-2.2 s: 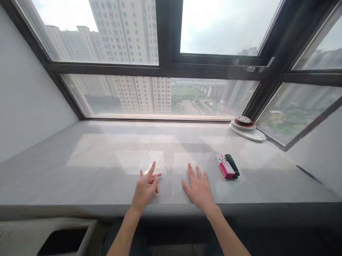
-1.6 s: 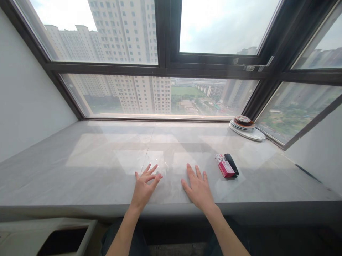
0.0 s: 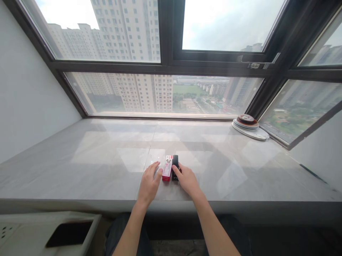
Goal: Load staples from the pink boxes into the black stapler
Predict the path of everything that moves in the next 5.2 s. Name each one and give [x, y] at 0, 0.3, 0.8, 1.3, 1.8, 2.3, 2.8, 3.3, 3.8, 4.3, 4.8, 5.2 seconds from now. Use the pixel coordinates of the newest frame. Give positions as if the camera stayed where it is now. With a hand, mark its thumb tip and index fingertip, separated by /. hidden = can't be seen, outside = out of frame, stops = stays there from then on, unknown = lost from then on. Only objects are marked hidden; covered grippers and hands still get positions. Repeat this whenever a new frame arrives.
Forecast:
black stapler: [175, 166] [185, 169] [189, 172] [188, 172] [187, 172] [191, 170] [175, 166] [185, 169] stops
pink staple box: [167, 170] [159, 171] [146, 160] [138, 166] [137, 175] stops
pink staple box: hidden hidden [158, 175] [158, 175] [157, 177] [172, 180] [178, 181] [178, 180] [179, 180] [172, 181] [173, 181] [179, 180]
left hand: [161, 170]/[162, 163] [163, 174]/[157, 164] [148, 160]/[144, 159] [138, 170]/[134, 166] [159, 176]/[159, 170] [172, 185]/[171, 176] [172, 187]/[172, 173] [173, 186]/[173, 177] [172, 186]/[172, 178] [171, 187]/[173, 178] [170, 186]/[171, 179] [167, 179]/[167, 185]
right hand: [176, 167]/[175, 168] [186, 168]/[185, 172] [190, 172]/[188, 171] [189, 172]/[187, 169] [188, 172]/[188, 169] [195, 171]/[191, 164] [176, 162]/[176, 160] [188, 175]/[189, 184] [185, 174]/[185, 172] [169, 167]/[170, 168] [175, 183]/[175, 185] [193, 179]/[195, 185]

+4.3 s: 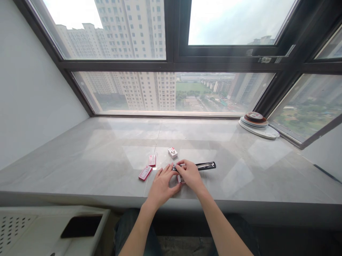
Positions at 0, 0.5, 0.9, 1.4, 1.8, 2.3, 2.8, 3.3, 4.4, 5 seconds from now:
black stapler: [197, 167] [197, 167] [197, 167] [194, 168] [186, 166] [187, 166] [189, 166] [182, 158] [146, 164] [147, 164]
pink staple box: [152, 161] [152, 161] [152, 161] [152, 161] [152, 161] [152, 161] [152, 161] [157, 156] [137, 155] [137, 156]
pink staple box: [180, 179] [181, 180] [188, 179] [189, 178] [189, 178] [189, 180] [156, 173] [164, 168] hidden [139, 169]
small white patterned box: [173, 153] [173, 153] [173, 153] [173, 153] [173, 153] [173, 153] [173, 153] [172, 153] [143, 156] [142, 156]
left hand: [179, 185]/[181, 176] [179, 184]/[180, 177] [176, 177]/[175, 183] [182, 177]/[182, 174] [183, 176]/[181, 176] [190, 181]/[189, 179] [160, 173]/[157, 163] [167, 167]/[162, 155] [138, 163]/[139, 158] [182, 174]/[181, 162]
right hand: [177, 166]/[177, 166] [184, 181]/[183, 183] [201, 177]/[203, 184] [209, 173]/[211, 167] [185, 165]/[186, 161] [186, 166]/[187, 163] [189, 165]/[189, 162] [178, 153]/[180, 153] [148, 161]/[149, 156] [197, 175]/[197, 163]

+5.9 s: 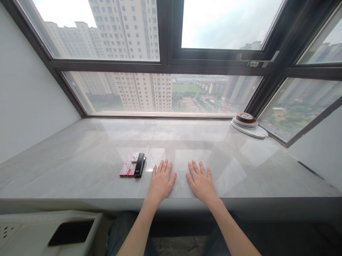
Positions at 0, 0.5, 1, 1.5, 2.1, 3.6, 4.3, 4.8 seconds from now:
black stapler: [139, 165] [139, 165] [139, 165] [139, 165] [139, 165] [186, 160] stops
pink staple box: [131, 170] [131, 170] [131, 170] [131, 170] [131, 170] [131, 170] [175, 176] [180, 175]
left hand: [175, 174]/[174, 163] [174, 174]/[173, 165] [174, 174]/[172, 180] [165, 174]/[168, 181] [174, 185]/[176, 171] [174, 174]/[171, 162] [173, 180]/[174, 169] [175, 179]/[176, 166]
right hand: [189, 175]/[189, 163] [195, 175]/[196, 188] [196, 173]/[191, 178] [196, 173]/[191, 179] [164, 168]/[169, 156] [208, 156]/[203, 153] [182, 174]/[181, 179] [187, 172]/[187, 173]

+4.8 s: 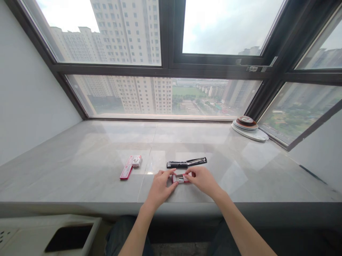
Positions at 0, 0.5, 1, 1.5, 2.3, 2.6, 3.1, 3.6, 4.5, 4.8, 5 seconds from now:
black stapler: [186, 163] [186, 163] [186, 163] [187, 164] [185, 170] [188, 168] [181, 169] [189, 167] [187, 174] stops
pink staple box: [126, 172] [126, 172] [126, 172] [126, 172] [126, 172] [126, 172] [126, 172] [126, 172] [130, 171] [133, 177] [155, 180]
left hand: [176, 183]/[177, 169] [175, 183]/[176, 169] [175, 181]/[174, 172] [173, 172]/[172, 169] [175, 176]/[173, 172] [175, 177]/[173, 172] [175, 177]/[173, 172] [174, 186]/[186, 175] [139, 171]/[133, 165] [137, 180]/[133, 170] [157, 187]/[155, 174]
right hand: [188, 175]/[188, 177] [189, 173]/[188, 175] [193, 174]/[191, 172] [188, 181]/[186, 174] [181, 168]/[180, 166] [189, 170]/[187, 174] [183, 168]/[184, 164] [189, 166]/[190, 164] [193, 171]/[192, 168] [190, 174]/[191, 169] [189, 174]/[189, 171]

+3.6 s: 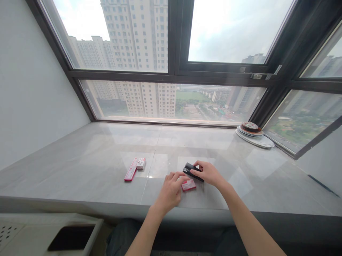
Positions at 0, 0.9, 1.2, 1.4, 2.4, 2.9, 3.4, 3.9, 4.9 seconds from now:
black stapler: [193, 171] [191, 178] [191, 178] [191, 178] [190, 180] [190, 179] [191, 179] [191, 177] [244, 171]
pink staple box: [130, 174] [135, 172] [138, 178] [159, 182] [184, 184] [184, 184] hidden hidden hidden
pink staple box: [135, 163] [135, 163] [135, 163] [135, 163] [134, 165] [177, 182] [185, 184] [184, 182] [242, 177]
small white patterned box: [141, 164] [141, 164] [141, 164] [141, 164] [141, 164] [141, 164] [141, 164] [173, 168] hidden
left hand: [178, 189]/[191, 179] [144, 173]/[138, 167] [142, 181]/[138, 171] [161, 189]/[159, 177] [133, 169]/[135, 159] [178, 192]/[177, 176] [172, 175]/[170, 165] [173, 165]/[172, 166] [241, 166]/[236, 166]
right hand: [193, 171]/[194, 169] [198, 175]/[196, 172] [194, 178]/[195, 173] [193, 178]/[193, 175] [193, 179]/[191, 177] [193, 179]/[191, 177] [197, 181]/[198, 175] [186, 194]/[187, 178] [245, 185]/[241, 180]

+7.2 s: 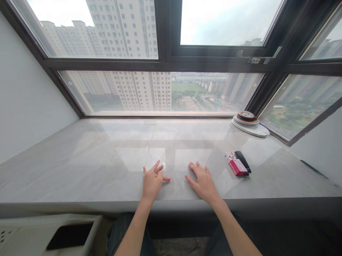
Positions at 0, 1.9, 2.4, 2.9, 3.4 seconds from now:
left hand: [161, 172]/[161, 160] [193, 179]/[196, 168] [193, 170]/[202, 173] [198, 175]/[206, 177] [174, 177]/[174, 165]
right hand: [188, 176]/[189, 164] [183, 166]/[171, 176] [184, 167]/[175, 182] [187, 169]/[176, 182] [197, 180]/[193, 168]

